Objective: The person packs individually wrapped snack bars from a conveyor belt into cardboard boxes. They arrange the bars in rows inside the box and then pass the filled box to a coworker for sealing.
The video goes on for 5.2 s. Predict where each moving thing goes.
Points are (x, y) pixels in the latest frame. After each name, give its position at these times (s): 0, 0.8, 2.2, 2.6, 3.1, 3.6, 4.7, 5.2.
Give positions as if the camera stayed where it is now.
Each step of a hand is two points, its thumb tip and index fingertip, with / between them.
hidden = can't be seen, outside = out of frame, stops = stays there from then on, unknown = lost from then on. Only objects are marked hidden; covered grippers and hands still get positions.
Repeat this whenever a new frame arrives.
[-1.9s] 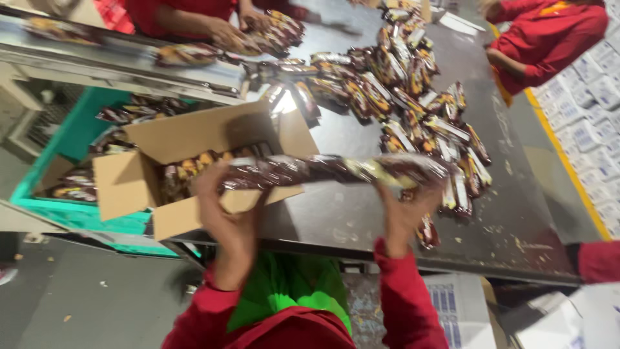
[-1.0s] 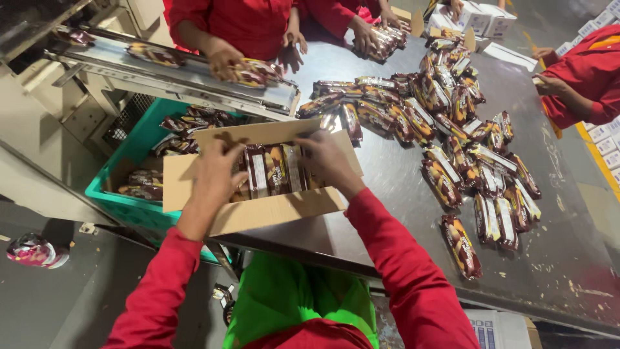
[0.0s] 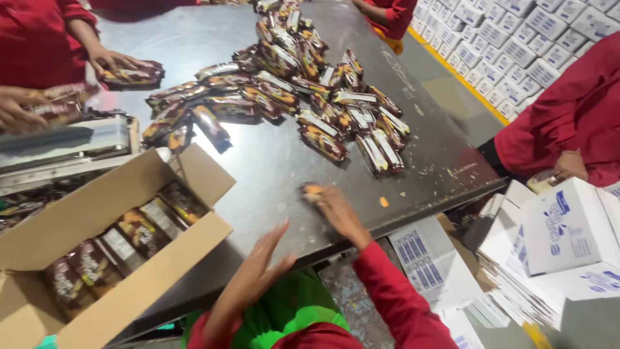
row of wrapped snack bars: hidden (309, 165) (295, 213) (305, 218) (330, 198) (135, 190) (128, 214) (134, 227)
left hand: (283, 258)/(275, 227) (302, 189)/(285, 171) (288, 225)/(262, 204) (273, 219)/(245, 211) (292, 221)/(249, 205) (92, 235)/outside (134, 239)/(101, 220) (275, 289)/(275, 253)
right hand: (323, 202)/(328, 183) (311, 166)/(321, 150) (335, 230)/(341, 214) (351, 199)/(356, 199) (362, 201)/(397, 182) (195, 169)/(220, 127) (152, 213)/(142, 187) (312, 170)/(313, 146)

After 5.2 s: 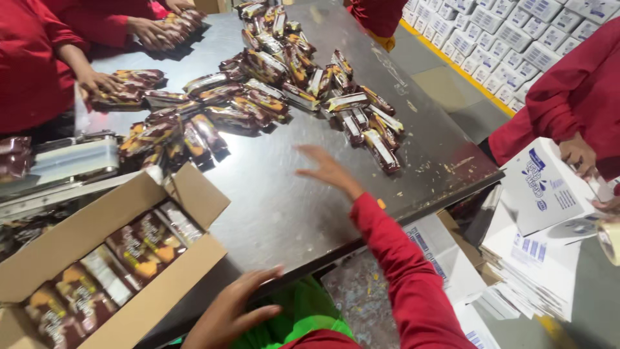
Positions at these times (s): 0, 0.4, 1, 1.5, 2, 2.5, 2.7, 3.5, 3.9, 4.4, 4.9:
row of wrapped snack bars: (368, 124) (356, 117) (337, 138) (296, 214) (293, 215) (295, 203) (289, 206) (290, 210) (291, 203) (292, 196) (295, 202)
single wrapped snack bar: hidden hidden hidden hidden (328, 176) (331, 155) (329, 170) (337, 157) stops
left hand: (267, 300)/(264, 263) (296, 221)/(278, 193) (299, 212)/(280, 183) (269, 219)/(254, 200) (277, 240)/(252, 214) (277, 231)/(258, 197) (274, 246)/(259, 207) (281, 216)/(249, 198) (266, 211)/(236, 199) (288, 204)/(267, 180) (305, 227)/(282, 201)
right hand: (296, 175)/(295, 151) (367, 105)/(385, 90) (332, 143)/(335, 122) (288, 179)/(294, 162) (325, 191)/(323, 166) (313, 171)/(317, 148) (309, 194)/(310, 165) (291, 211)/(289, 191) (334, 237)/(321, 219) (313, 165)/(315, 145) (308, 188)/(328, 169)

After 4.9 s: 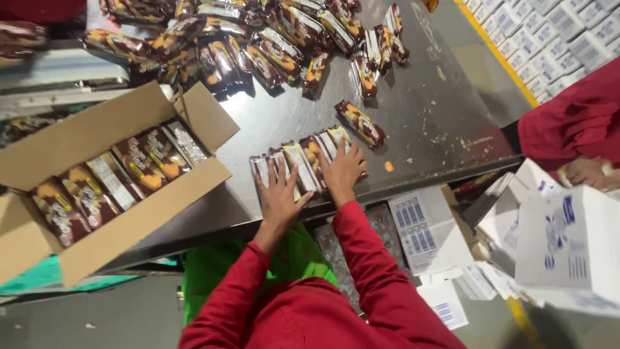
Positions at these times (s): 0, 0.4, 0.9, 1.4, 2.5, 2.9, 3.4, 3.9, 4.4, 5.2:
open cardboard box: (111, 182) (111, 182) (111, 182) (111, 182) (111, 182) (140, 207) (312, 177) (463, 169) (465, 74) outside
row of wrapped snack bars: (305, 167) (282, 188) (285, 186) (150, 133) (82, 205) (124, 205) (324, 170) (468, 160) (469, 66) outside
single wrapped snack bar: (359, 123) (359, 123) (359, 123) (359, 123) (359, 123) (359, 123) (359, 123) (359, 123) (359, 123) (368, 149)
left hand: (310, 194)/(292, 165) (262, 196)/(240, 180) (268, 189)/(233, 179) (130, 172)/(33, 179) (74, 208)/(58, 180) outside (236, 161)/(246, 150) (366, 132)/(369, 116) (308, 164)/(298, 135) (312, 174)/(302, 146)
right hand: (320, 157)/(342, 141) (338, 164)/(347, 153) (324, 176)/(349, 158) (240, 117)/(305, 75) (158, 191)/(160, 161) (233, 188)/(230, 181) (392, 213)/(379, 193) (467, 217)/(473, 207) (475, 106)/(472, 108) (376, 120)/(365, 120)

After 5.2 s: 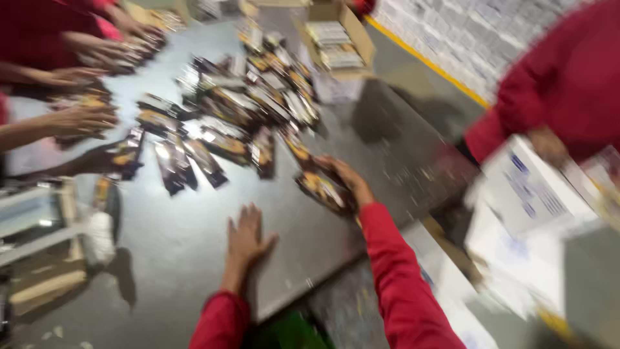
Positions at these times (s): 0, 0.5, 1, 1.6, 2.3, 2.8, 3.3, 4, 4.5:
white printed cardboard box: (441, 267) (441, 267) (422, 267) (297, 153) (167, 261) (153, 251) (150, 249) (119, 265) (83, 319)
left hand: (275, 234)/(257, 208) (259, 243)/(250, 221) (265, 281)/(255, 258) (218, 340)/(207, 299) (55, 310)/(39, 313) outside (22, 293)/(28, 293) (17, 309)/outside (265, 258)/(248, 234)
right hand: (325, 157)/(316, 159) (397, 265)/(426, 248) (402, 310)/(408, 302) (343, 269)/(348, 261) (228, 213)/(224, 187) (218, 193)/(215, 180) (170, 275)/(140, 266) (148, 307)/(140, 291) (248, 214)/(247, 186)

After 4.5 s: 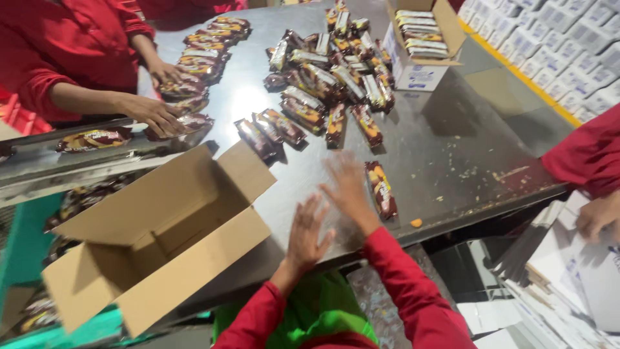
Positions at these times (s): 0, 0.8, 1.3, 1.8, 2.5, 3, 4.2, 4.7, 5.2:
row of wrapped snack bars: (286, 131) (305, 116) (341, 174) (361, 207) (355, 198) (322, 226) (332, 226) (325, 228) (331, 231)
left hand: (329, 227)/(320, 201) (299, 141)/(281, 130) (334, 198)/(312, 181) (350, 229)/(338, 211) (341, 207)/(329, 186) (328, 226)/(312, 206) (306, 249)/(300, 237) (264, 251)/(257, 244) (289, 238)/(269, 226)
right hand: (318, 187)/(322, 162) (296, 123)/(305, 104) (330, 184)/(343, 159) (353, 215)/(367, 190) (375, 161)/(386, 146) (345, 227)/(353, 200) (396, 204)/(389, 205) (396, 197)/(393, 195) (371, 199)/(377, 196)

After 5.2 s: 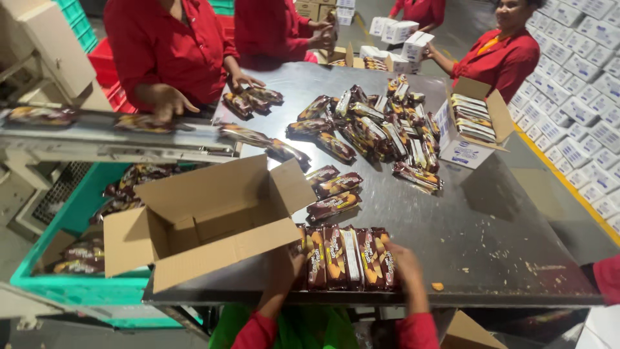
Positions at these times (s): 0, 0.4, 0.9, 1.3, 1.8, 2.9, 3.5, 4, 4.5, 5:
row of wrapped snack bars: (344, 258) (373, 243) (263, 222) (213, 212) (218, 216) stops
row of wrapped snack bars: hidden hidden hidden (324, 183) (324, 183) (330, 187) (360, 218) (349, 223) (337, 246) (331, 246)
left hand: (305, 252)/(290, 235) (339, 252)/(313, 230) (209, 258)/(153, 247) (178, 232)/(131, 219) (173, 236)/(116, 218) (327, 291)/(334, 257) (301, 154)/(273, 144) (337, 226)/(324, 206) (328, 248)/(325, 218) (330, 270)/(320, 235)
right hand: (389, 240)/(394, 241) (400, 253)/(430, 242) (304, 221)/(327, 198) (254, 208)/(284, 179) (261, 185)/(280, 154) (313, 175)/(318, 156) (352, 229)/(347, 210) (356, 239)/(350, 224) (360, 231)/(365, 212) (362, 233)/(368, 217)

